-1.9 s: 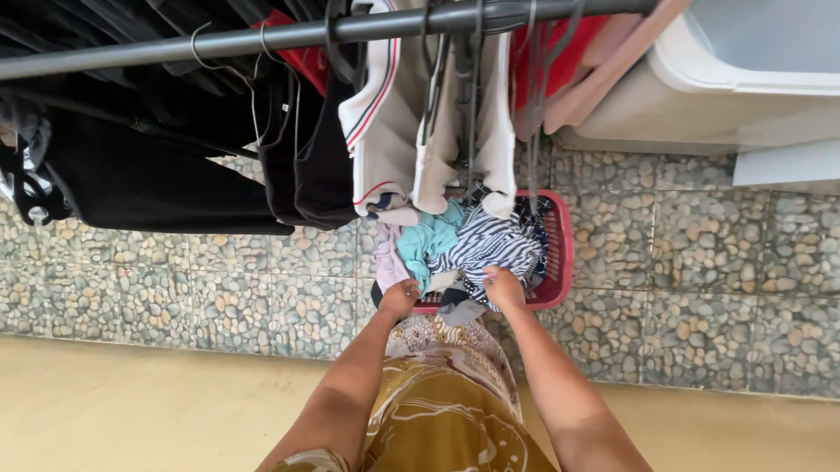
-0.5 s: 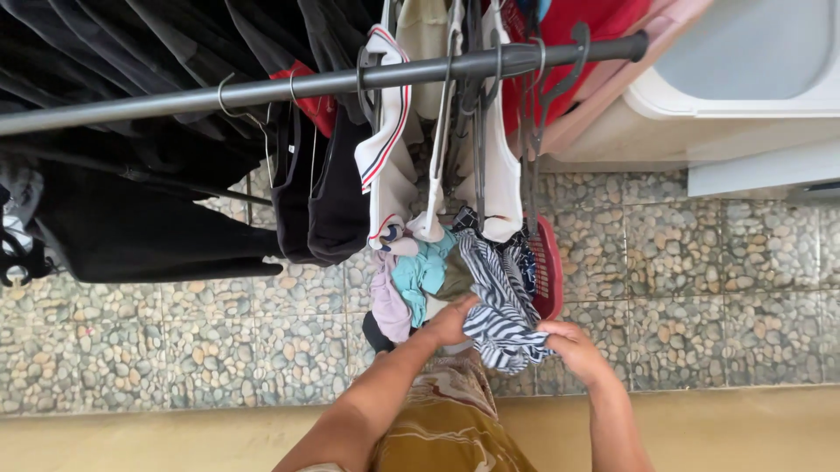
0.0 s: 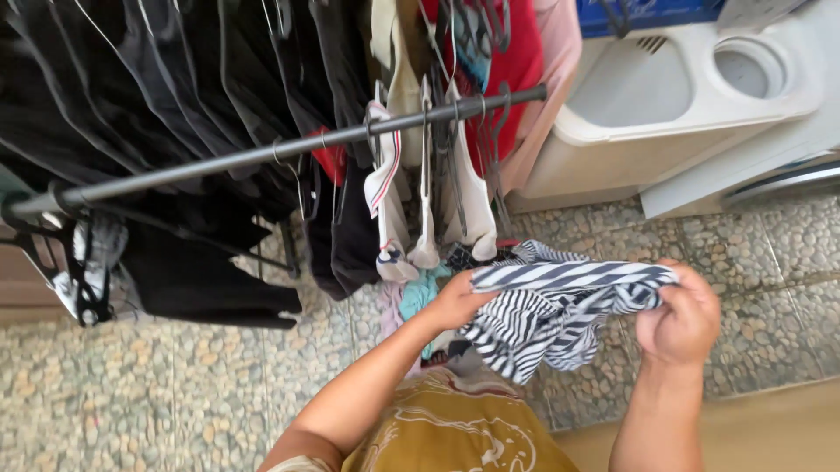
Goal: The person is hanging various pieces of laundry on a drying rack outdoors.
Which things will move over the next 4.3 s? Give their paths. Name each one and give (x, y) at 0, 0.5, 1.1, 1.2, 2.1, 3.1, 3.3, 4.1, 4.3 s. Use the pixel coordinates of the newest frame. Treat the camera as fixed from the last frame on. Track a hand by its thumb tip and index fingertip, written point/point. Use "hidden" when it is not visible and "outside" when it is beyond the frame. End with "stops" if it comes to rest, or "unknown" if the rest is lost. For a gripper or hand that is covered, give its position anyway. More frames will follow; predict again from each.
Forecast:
black and white striped garment: (551, 309) (477, 321) (400, 368) (390, 369) (419, 358) (430, 331) (434, 328) (432, 327) (436, 336)
left hand: (499, 295)/(511, 283) (376, 250)/(366, 191) (356, 339)/(360, 301) (349, 319)/(353, 286) (407, 322)/(421, 302) (417, 297)/(417, 278) (416, 295)/(420, 276) (425, 303)/(420, 276) (437, 320)/(437, 289)
right hand: (660, 293)/(648, 282) (599, 279)/(597, 255) (440, 316)/(439, 302) (425, 323)/(420, 321) (443, 335)/(427, 290) (443, 299)/(449, 274) (446, 299)/(449, 276) (441, 302)/(448, 275) (449, 297)/(445, 272)

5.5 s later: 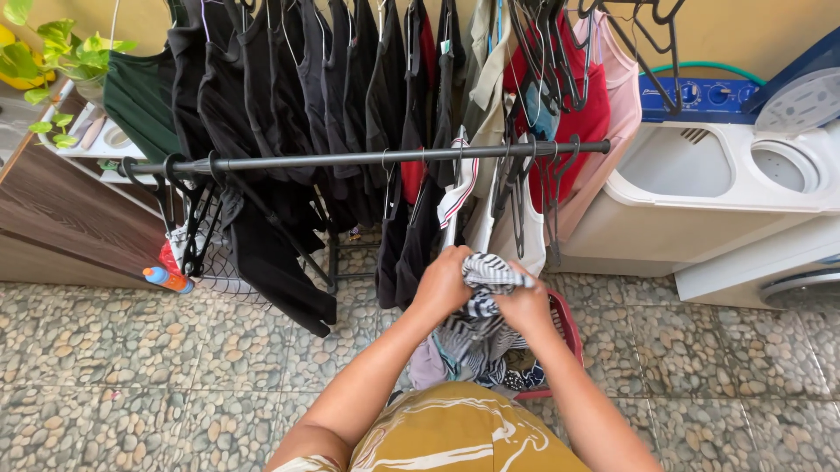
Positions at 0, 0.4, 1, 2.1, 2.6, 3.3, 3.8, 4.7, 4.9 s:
black and white striped garment: (482, 308) (480, 314) (482, 313) (469, 307) (469, 308) (478, 302) (497, 290) (377, 310) (372, 314)
left hand: (470, 281)/(470, 260) (474, 288)/(472, 271) (483, 295)/(482, 274) (466, 283)/(475, 274) (460, 267)/(473, 256) (442, 245)/(459, 259) (442, 286)/(432, 243) (389, 273)/(387, 261) (395, 294)/(400, 270)
right hand: (503, 290)/(506, 263) (497, 293)/(496, 273) (504, 284)/(501, 261) (497, 277)/(485, 278) (492, 293)/(500, 266) (513, 283)/(538, 230) (536, 248)/(519, 232) (467, 316)/(472, 255) (418, 299)/(420, 263)

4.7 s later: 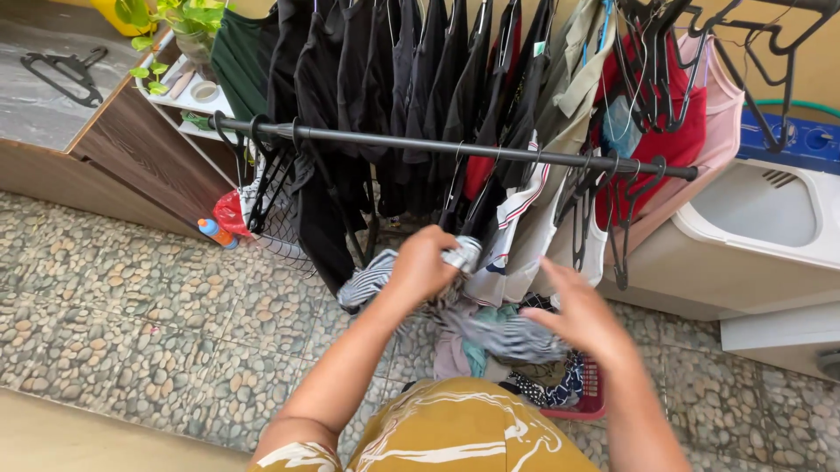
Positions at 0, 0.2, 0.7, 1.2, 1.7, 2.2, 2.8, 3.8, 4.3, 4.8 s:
black and white striped garment: (440, 291) (434, 294) (448, 299) (442, 293) (444, 289) (456, 296) (467, 301) (460, 305) stops
left hand: (457, 257)/(457, 245) (463, 278)/(473, 255) (441, 269)/(452, 250) (434, 259)/(439, 249) (427, 262)/(427, 250) (441, 281)/(444, 264) (456, 293)/(458, 273) (463, 298)/(464, 282) (461, 290)/(466, 275) (456, 282)/(459, 271)
right hand: (526, 315)/(542, 255) (478, 288)/(486, 254) (458, 277)/(467, 247) (452, 279)/(468, 241) (461, 274)/(467, 251) (475, 276)/(474, 255) (483, 283)/(483, 264) (473, 287)/(480, 268) (475, 291)/(485, 272) (466, 293)/(477, 275)

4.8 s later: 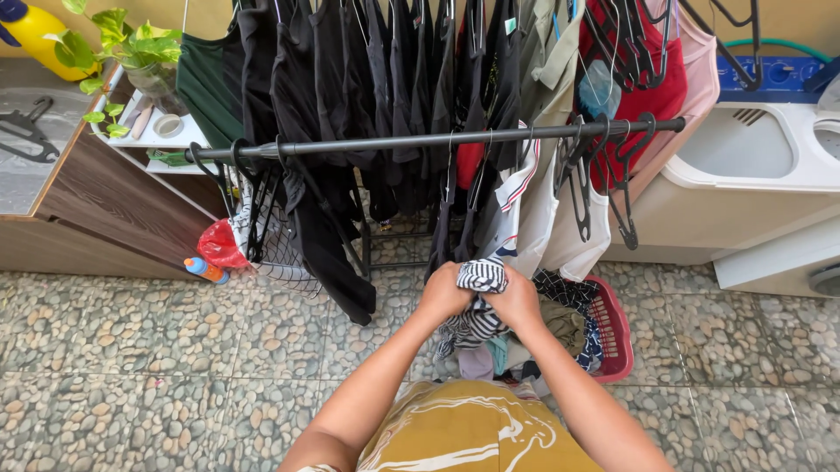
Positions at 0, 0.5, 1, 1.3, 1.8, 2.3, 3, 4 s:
black and white striped garment: (478, 304) (478, 301) (477, 307) (475, 309) (485, 315) (501, 311) (537, 305) (596, 263)
left hand: (470, 280)/(471, 269) (477, 280)/(479, 251) (464, 283)/(462, 245) (475, 288)/(487, 256) (487, 300)/(498, 273) (516, 294)/(519, 249) (537, 283)/(543, 259) (564, 289)/(560, 269)
right hand: (483, 290)/(491, 269) (490, 287)/(492, 269) (484, 296)/(485, 278) (496, 292)/(496, 271) (509, 304)/(491, 285) (517, 294)/(523, 277) (557, 277)/(548, 264) (723, 168)/(714, 165)

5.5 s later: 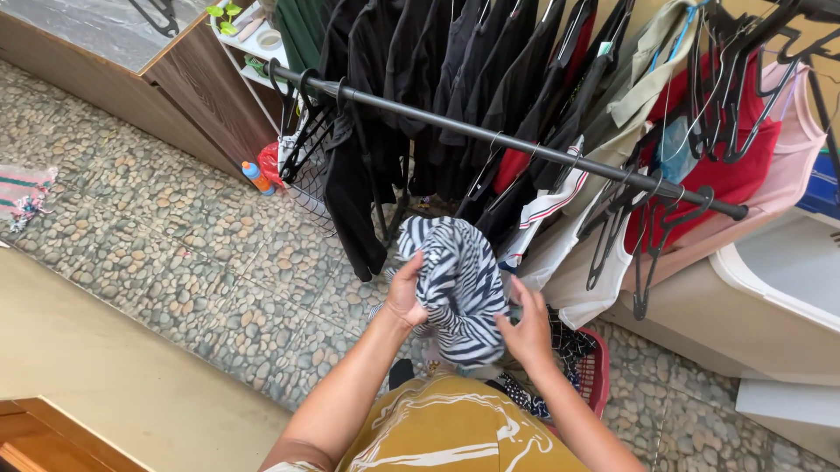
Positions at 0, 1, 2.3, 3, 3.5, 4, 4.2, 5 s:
black and white striped garment: (457, 286) (451, 286) (450, 254) (429, 262) (430, 235) (409, 232) (425, 268) (441, 299)
left hand: (424, 251)/(453, 251) (433, 288)/(438, 277) (409, 235)/(420, 235) (408, 236)/(418, 254) (344, 201)/(359, 213) (443, 265)/(436, 254) (392, 274)/(371, 261) (382, 275)/(400, 279)
right hand: (497, 311)/(507, 283) (496, 260)/(487, 261) (553, 226)/(545, 232) (470, 282)/(468, 278) (548, 246)/(557, 244) (451, 267)/(450, 258) (481, 268)/(481, 254) (461, 294)/(459, 287)

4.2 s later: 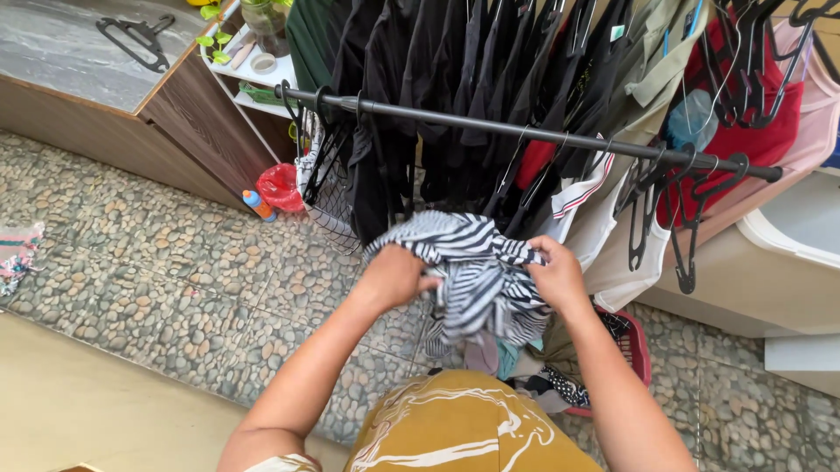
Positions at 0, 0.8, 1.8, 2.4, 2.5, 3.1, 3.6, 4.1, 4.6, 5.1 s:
black and white striped garment: (470, 273) (492, 301) (472, 274) (459, 279) (457, 256) (447, 264) (474, 285) (544, 277) (603, 253) (613, 252)
black plastic hanger: (694, 220) (694, 220) (694, 220) (694, 220) (694, 220) (694, 220) (694, 220) (694, 220) (708, 193) (751, 197)
left hand: (440, 283)/(414, 274) (436, 287)/(456, 287) (454, 269)/(453, 215) (400, 247)/(421, 229) (397, 216)/(412, 175) (396, 222)/(409, 189) (433, 257)/(447, 245) (539, 214)/(556, 223) (635, 193)/(645, 211) (634, 186)/(639, 210)
right hand: (526, 264)/(523, 250) (504, 292)/(500, 285) (500, 243)/(495, 240) (518, 269)/(517, 267) (534, 228)/(533, 223) (503, 261)/(492, 256) (563, 262)/(564, 243) (601, 289)/(589, 281) (688, 227)/(710, 215) (731, 232)/(741, 214)

